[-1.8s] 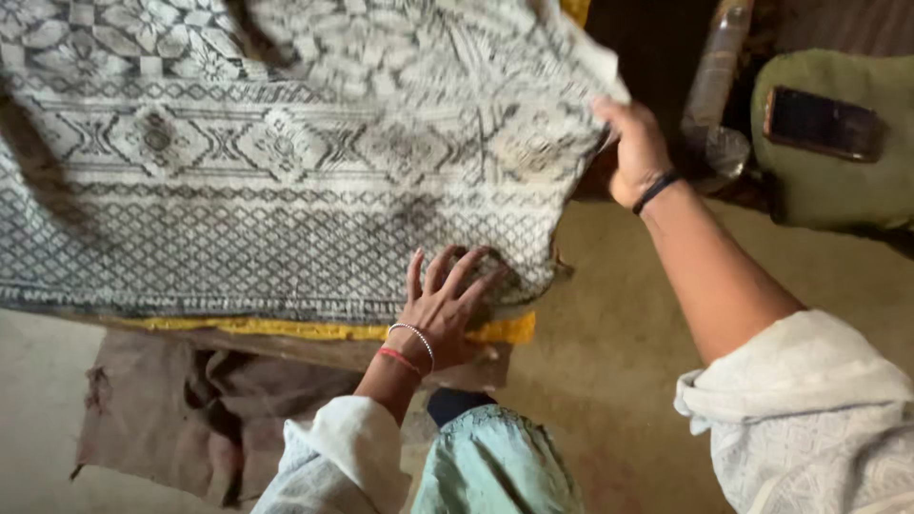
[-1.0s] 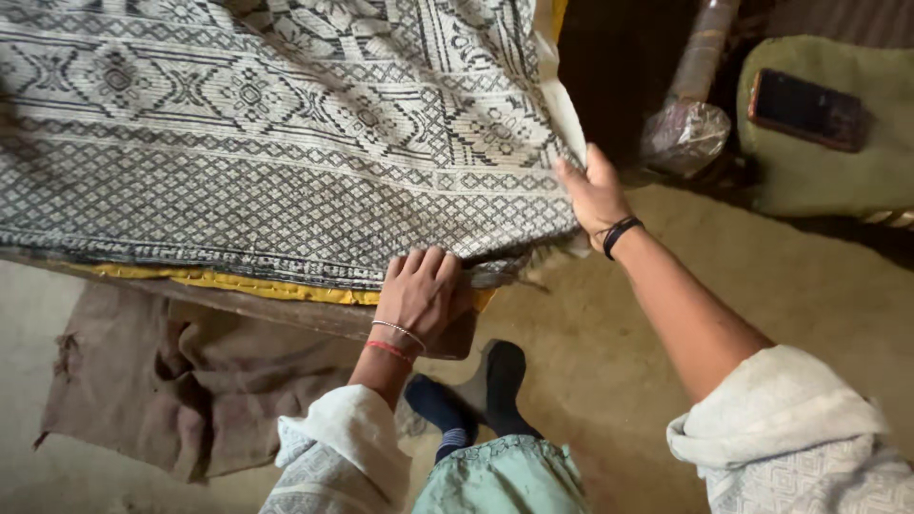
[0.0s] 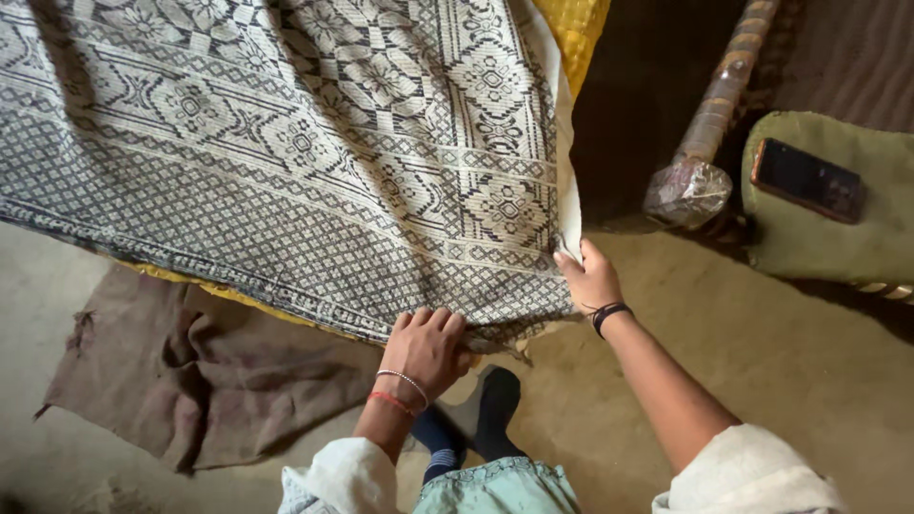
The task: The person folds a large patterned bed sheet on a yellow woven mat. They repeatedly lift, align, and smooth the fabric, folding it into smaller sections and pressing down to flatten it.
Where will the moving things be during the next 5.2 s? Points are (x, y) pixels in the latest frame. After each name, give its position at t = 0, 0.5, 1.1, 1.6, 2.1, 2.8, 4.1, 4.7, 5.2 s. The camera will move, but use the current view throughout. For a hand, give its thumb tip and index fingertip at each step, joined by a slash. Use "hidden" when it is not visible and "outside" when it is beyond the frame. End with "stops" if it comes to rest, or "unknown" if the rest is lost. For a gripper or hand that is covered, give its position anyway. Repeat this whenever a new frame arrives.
grey and white patterned bed sheet: (314, 150) (297, 132) (268, 85) (228, 36) outside outside outside outside outside
left hand: (471, 356)/(460, 330) (432, 181)/(431, 123) (456, 192)/(419, 131) (437, 158)/(406, 135) outside (476, 21)/outside (474, 9)/outside outside outside
right hand: (558, 255)/(564, 254) (546, 147)/(573, 115) (468, 144)/(479, 84) (472, 71)/(482, 11) (470, 73)/(487, 16) outside outside outside outside

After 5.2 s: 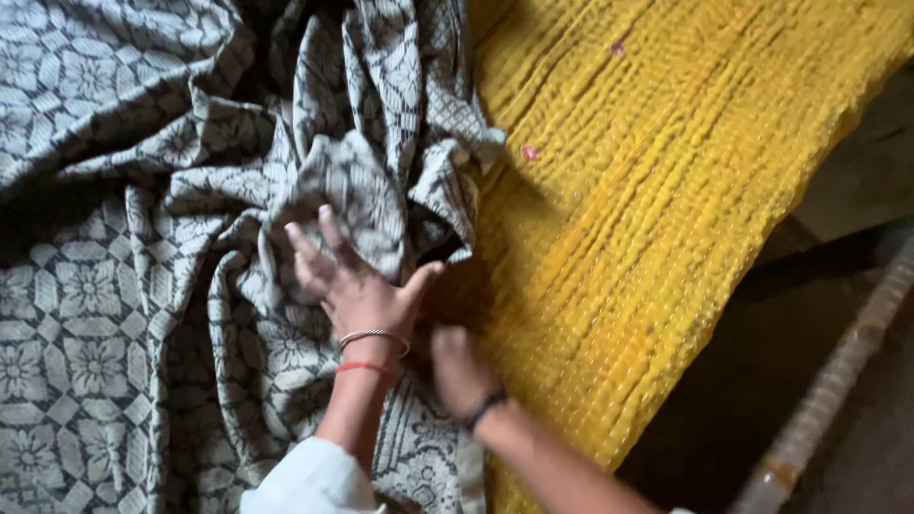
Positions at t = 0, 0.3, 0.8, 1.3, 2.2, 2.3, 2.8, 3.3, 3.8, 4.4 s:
grey and white patterned bed sheet: (228, 243) (227, 216) (241, 182) (183, 188) outside outside outside outside outside hidden
left hand: (423, 267)/(329, 215) (372, 230)/(355, 210) (297, 279)/(257, 255) (371, 232)/(331, 212) (293, 99)/(256, 118) (348, 126)/(304, 128) (183, 79)/(243, 63) (411, 160)/(406, 157) outside outside
right hand: (424, 348)/(419, 343) (465, 241)/(462, 250) (492, 119)/(479, 104) (462, 340)/(449, 333) (376, 166)/(342, 156) (371, 219)/(334, 224) (503, 252)/(455, 182) (489, 54)/(470, 54) (521, 99)/(472, 4) unknown

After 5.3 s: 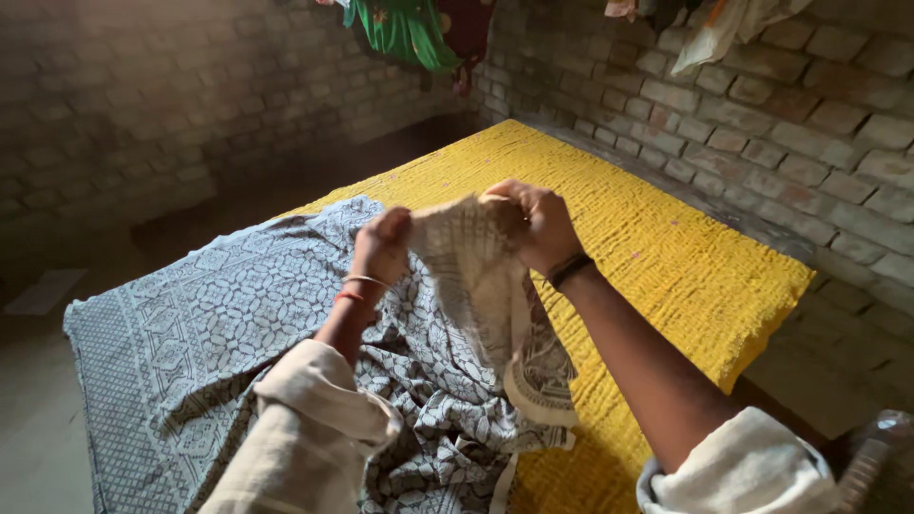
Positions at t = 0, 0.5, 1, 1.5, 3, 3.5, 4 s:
grey and white patterned bed sheet: (278, 328) (316, 276) (334, 271) (317, 281) (411, 326) (420, 328) (430, 334)
left hand: (418, 219)/(418, 218) (468, 142)/(454, 145) (457, 204)/(436, 207) (510, 164)/(498, 164) (444, 241)/(430, 239) (462, 205)/(462, 196) (518, 253)/(501, 250)
right hand: (489, 205)/(489, 202) (467, 164)/(466, 146) (556, 110)/(557, 107) (493, 200)/(494, 170) (537, 216)/(529, 200) (587, 254)/(594, 237) (527, 251)/(527, 244)

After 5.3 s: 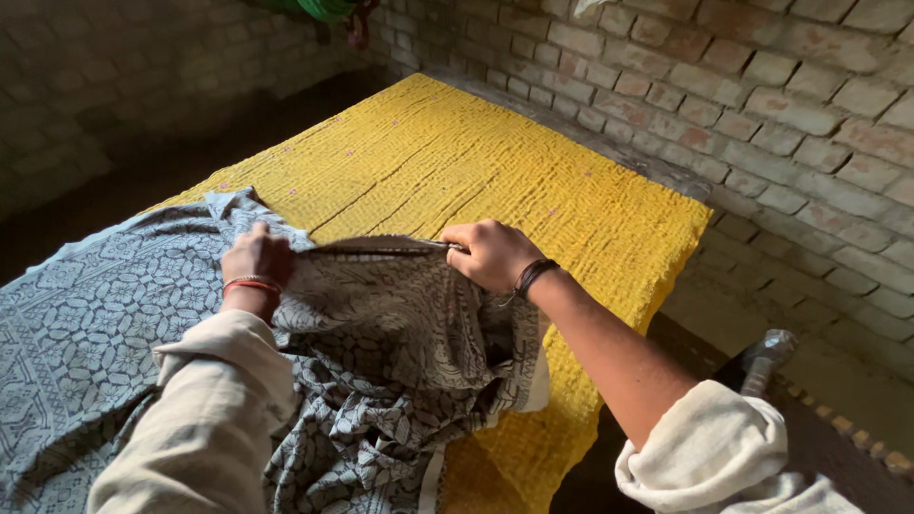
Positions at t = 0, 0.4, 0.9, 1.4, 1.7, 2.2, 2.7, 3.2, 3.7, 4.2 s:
grey and white patterned bed sheet: (300, 350) (280, 352) (289, 361) (234, 334) (280, 373) (283, 371) (290, 376) (294, 389) (271, 385) (311, 376)
left hand: (285, 251)/(279, 253) (347, 271)/(345, 250) (352, 254)/(338, 236) (427, 277)/(406, 268) (358, 309)/(333, 300) (168, 250)/(157, 253) (341, 221)/(337, 229) (393, 299)/(386, 279) (234, 269)/(204, 242) (286, 271)/(276, 243)
right hand: (453, 255)/(447, 240) (490, 235)/(494, 232) (506, 232)/(510, 231) (411, 277)/(419, 273) (446, 274)/(440, 268) (505, 247)/(501, 238) (430, 296)/(435, 249) (435, 273)/(433, 270) (471, 249)/(467, 246) (523, 270)/(508, 275)

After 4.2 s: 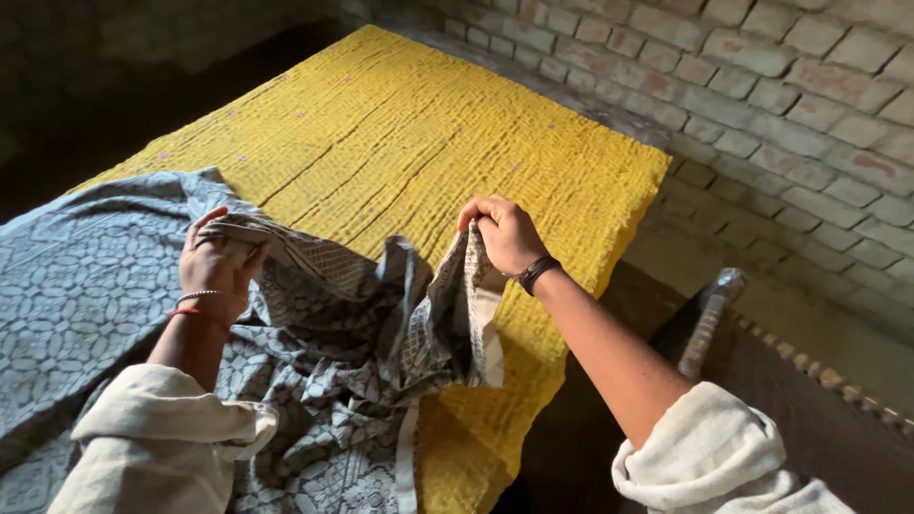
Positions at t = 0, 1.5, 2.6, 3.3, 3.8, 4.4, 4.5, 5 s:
grey and white patterned bed sheet: (271, 343) (401, 217) (369, 231) (392, 253) (410, 252) (380, 308) (376, 319) (376, 332)
left hand: (235, 237)/(221, 208) (510, 189)/(505, 181) (502, 218)/(482, 185) (515, 209)/(511, 199) (528, 173)/(522, 166) (481, 265)/(482, 261) (467, 311)/(457, 303) (440, 439)/(410, 446)
right hand: (483, 222)/(468, 227) (580, 78)/(575, 58) (509, 130)/(500, 136) (577, 44)/(572, 51) (543, 145)/(549, 151) (524, 167)/(514, 174) (525, 170)/(516, 177) (519, 192)/(507, 199)

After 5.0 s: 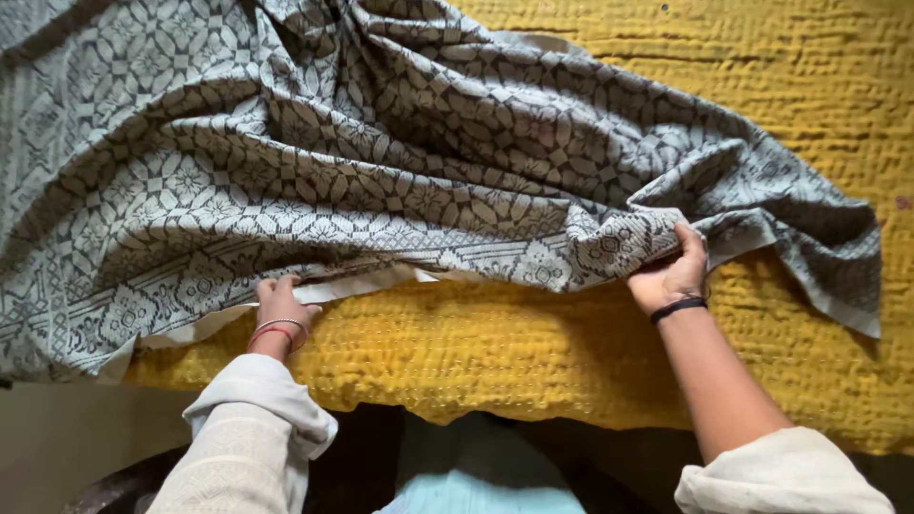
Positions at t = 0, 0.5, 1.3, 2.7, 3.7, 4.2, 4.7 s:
grey and white patterned bed sheet: (343, 164) (328, 189) (365, 235) (369, 245) (402, 253) (393, 247) (334, 253)
left hand: (317, 305)/(296, 280) (273, 334)/(266, 337) (289, 374)/(278, 373) (353, 337)/(337, 349) (323, 331)/(300, 305) (322, 325)/(301, 297) (198, 311)/(148, 311)
right hand: (680, 217)/(660, 206) (706, 251)/(683, 224) (722, 303)/(689, 283) (670, 311)/(666, 288) (578, 304)/(597, 277) (497, 308)/(516, 266) (367, 291)/(373, 250)

